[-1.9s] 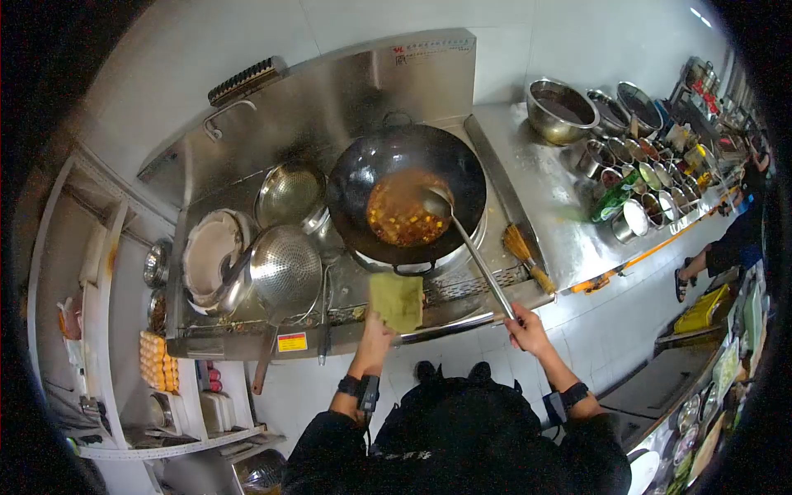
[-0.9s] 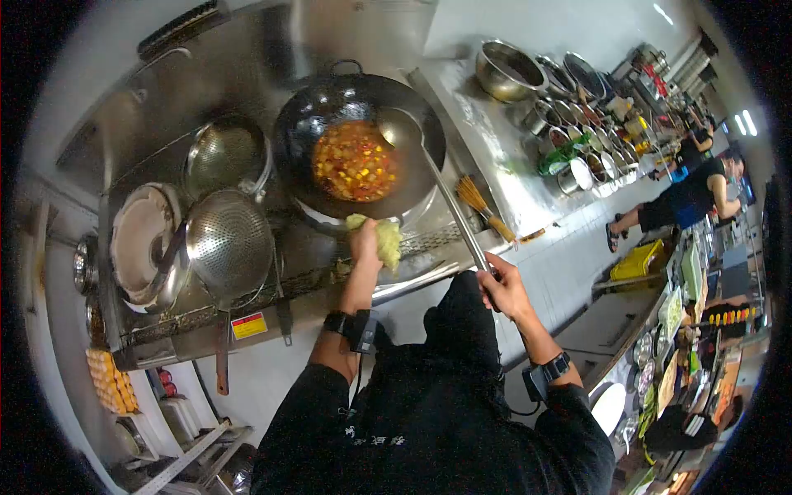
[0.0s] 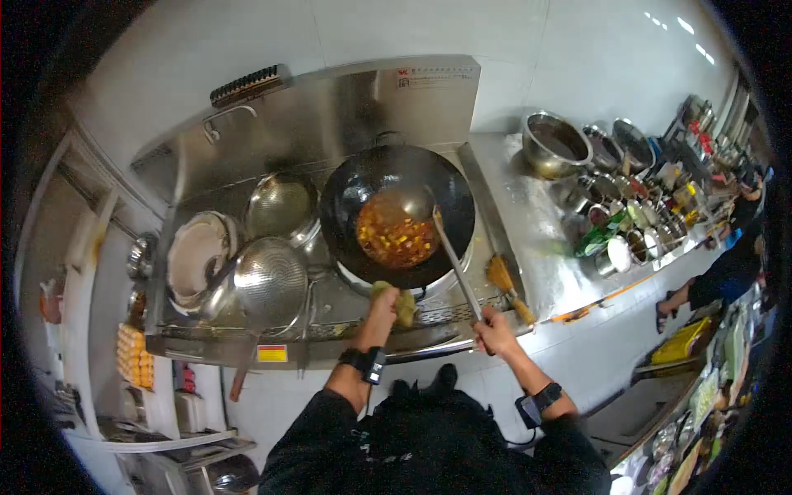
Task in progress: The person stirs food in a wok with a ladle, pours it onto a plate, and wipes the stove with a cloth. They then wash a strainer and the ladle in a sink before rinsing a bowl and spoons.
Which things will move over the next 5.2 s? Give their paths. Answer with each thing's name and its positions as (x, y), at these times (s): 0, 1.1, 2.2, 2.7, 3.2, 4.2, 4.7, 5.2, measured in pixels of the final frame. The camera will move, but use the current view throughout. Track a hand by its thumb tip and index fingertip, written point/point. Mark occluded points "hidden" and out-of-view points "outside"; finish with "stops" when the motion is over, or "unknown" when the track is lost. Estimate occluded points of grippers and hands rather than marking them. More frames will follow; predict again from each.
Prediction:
black wok: (397, 217) (635, 458) outside (653, 489) (660, 493) hidden hidden (684, 452)
long steel ladle: (452, 257) (614, 481) (625, 491) (639, 480) (644, 482) outside (665, 483) outside
yellow-green cloth: (400, 303) (550, 463) (618, 490) (634, 479) (643, 481) hidden (675, 479) (653, 428)
left hand: (398, 297)/(397, 294) (557, 460)/(560, 461) (625, 490)/(626, 487) (640, 479)/(641, 477) (648, 481)/(647, 481) unknown
right hand: (475, 325)/(475, 323) outside outside outside outside (620, 493)/outside (627, 481)/(624, 483) unknown

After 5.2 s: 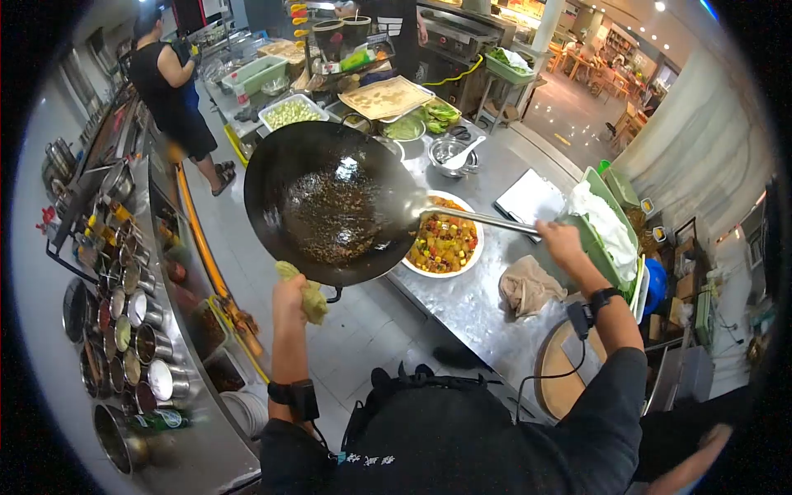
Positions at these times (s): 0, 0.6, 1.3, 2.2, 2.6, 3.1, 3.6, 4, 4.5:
black wok: (334, 203) (357, 203) (288, 226) (205, 299) (204, 281) (205, 267) (199, 275) (208, 279) (222, 276)
long steel ladle: (470, 217) (422, 247) (345, 262) (260, 319) (250, 301) (247, 294) (243, 301) (249, 302) (280, 307)
yellow-green cloth: (307, 293) (317, 297) (301, 356) (257, 419) (236, 395) (228, 378) (230, 387) (234, 389) (276, 412)
steel seasoning shaker: (583, 298) (583, 298) (575, 293) (463, 163) (465, 197) (491, 166) (447, 163) (480, 186) (477, 168)
left hand: (303, 279)/(304, 279) (307, 280)/(317, 281) (288, 344)/(294, 340) (237, 409)/(243, 402) (221, 383)/(225, 378) (212, 368)/(218, 361) (209, 374)/(213, 368) (215, 378)/(221, 373) (252, 398)/(258, 392)
right hand: (547, 234)/(540, 227) (441, 289)/(444, 298) (577, 296)/(580, 288) (439, 179)/(454, 163) (443, 213)/(454, 195) (464, 184)/(478, 170) (427, 182)/(440, 169) (457, 204)/(469, 190) (491, 189)/(497, 165)

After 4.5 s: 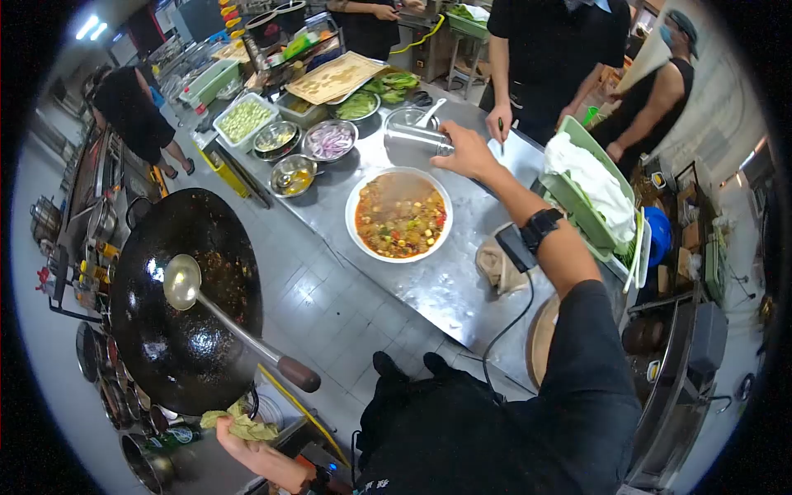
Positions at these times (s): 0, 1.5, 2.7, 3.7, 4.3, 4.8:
black wok: (186, 301) outside outside stops
long steel ladle: (233, 325) outside outside outside outside outside
yellow-green cloth: (244, 424) outside outside outside outside outside
left hand: (219, 414)/(227, 407) outside outside outside outside outside
right hand: (438, 162)/(443, 132) outside unknown

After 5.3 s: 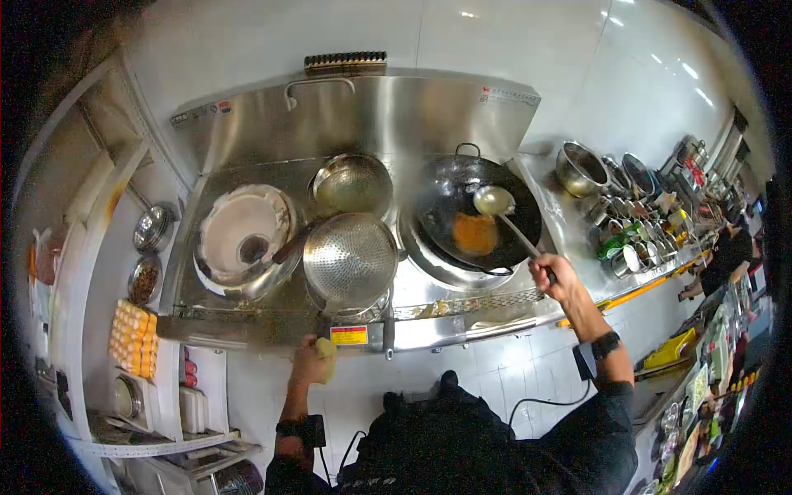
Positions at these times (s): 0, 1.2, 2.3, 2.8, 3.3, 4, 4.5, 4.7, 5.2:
long steel ladle: (520, 235) (401, 295) stops
yellow-green cloth: (323, 359) (348, 365) (482, 329) (477, 312) (499, 271) (495, 274) (491, 276) (493, 277) (495, 271)
bamboo wok brush: (558, 279) (558, 279) (482, 237) (470, 240) (481, 226) (496, 249) (465, 222) (473, 238) (450, 214)
left hand: (331, 354)/(317, 343) (348, 360)/(338, 352) (450, 328)/(466, 315) (472, 305)/(467, 302) (485, 264)/(487, 264) (488, 269)/(491, 275) (487, 275)/(486, 278) (488, 277)/(489, 277) (488, 267)/(488, 274)
right hand: (537, 263)/(539, 266) (514, 304)/(513, 295) (507, 237)/(496, 234) (492, 244)/(479, 232) (504, 231)/(497, 227) (526, 244)/(508, 238) (491, 235)/(474, 225) (492, 239)/(479, 231) (467, 223)/(458, 216)

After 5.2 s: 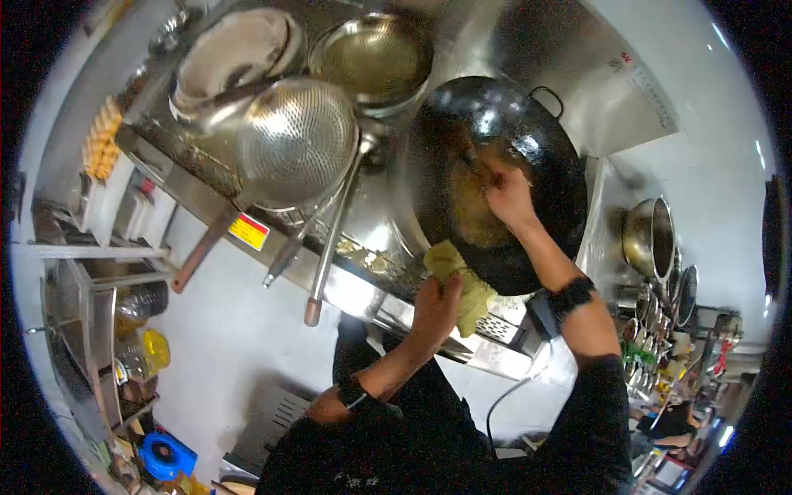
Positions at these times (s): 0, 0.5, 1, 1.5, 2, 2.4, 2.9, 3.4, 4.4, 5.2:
black wok: (496, 186) (502, 184) (498, 184) (499, 183) (496, 182) (492, 191) (483, 173) (493, 186) (508, 191) (504, 188)
yellow-green cloth: (462, 285) (460, 285) (459, 283) (459, 286) (459, 288) (466, 303) (439, 270) (471, 301) (461, 294) (457, 286)
bamboo wok brush: (474, 161) (483, 138) (526, 193) (555, 204) (539, 279) (506, 169) (559, 199) (540, 244) (465, 198) (465, 213)
left hand: (454, 275)/(452, 279) (455, 274)/(453, 274) (453, 281)/(453, 272) (457, 277)/(451, 283) (461, 279)/(452, 279) (472, 305)/(465, 298) (452, 274)/(431, 284) (474, 298)/(474, 302) (462, 289)/(461, 287) (456, 275)/(455, 281)
right hand: (483, 189)/(480, 171) (480, 168)/(484, 147) (541, 211)/(531, 193) (574, 234)/(561, 212) (579, 304)/(561, 281) (519, 203)/(527, 195) (585, 238)/(579, 222) (571, 276)/(556, 255) (478, 231)/(473, 202) (482, 233)/(476, 213)

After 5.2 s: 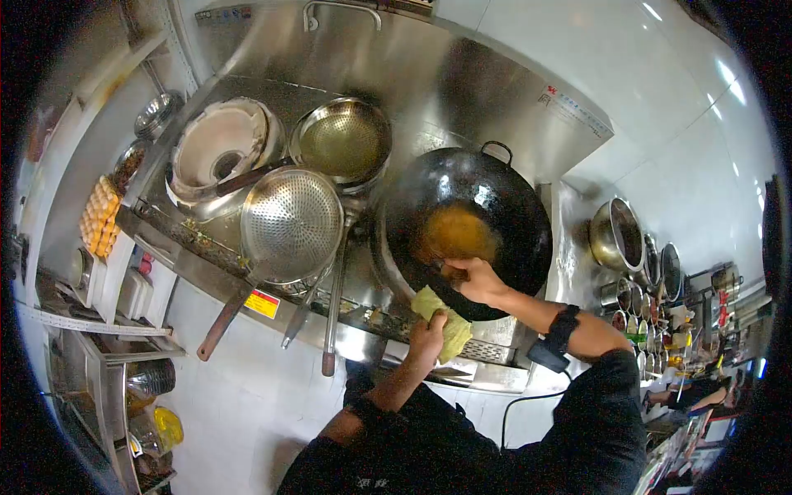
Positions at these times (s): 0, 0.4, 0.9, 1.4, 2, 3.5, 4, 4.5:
black wok: (468, 234) (468, 234) (463, 234) (462, 237) (464, 231) (454, 252) (420, 233) (454, 252)
yellow-green cloth: (443, 321) (443, 322) (442, 319) (455, 326) (450, 324) (453, 363) (452, 377) (451, 369)
bamboo wok brush: (437, 261) (420, 241) (467, 285) (464, 279) (472, 292) (549, 280) (382, 255) (544, 279)
left hand: (440, 311)/(441, 317) (439, 310)/(440, 314) (439, 308)/(437, 321) (453, 320)/(452, 326) (447, 313)/(448, 316) (448, 350)/(461, 352) (446, 359)/(464, 367) (450, 356)/(464, 360)
right hand: (454, 274)/(446, 259) (442, 265)/(430, 245) (507, 297)/(486, 285) (499, 299)/(477, 281) (513, 310)/(492, 290) (599, 292)/(583, 273) (425, 332)/(444, 304) (576, 321)/(580, 306)

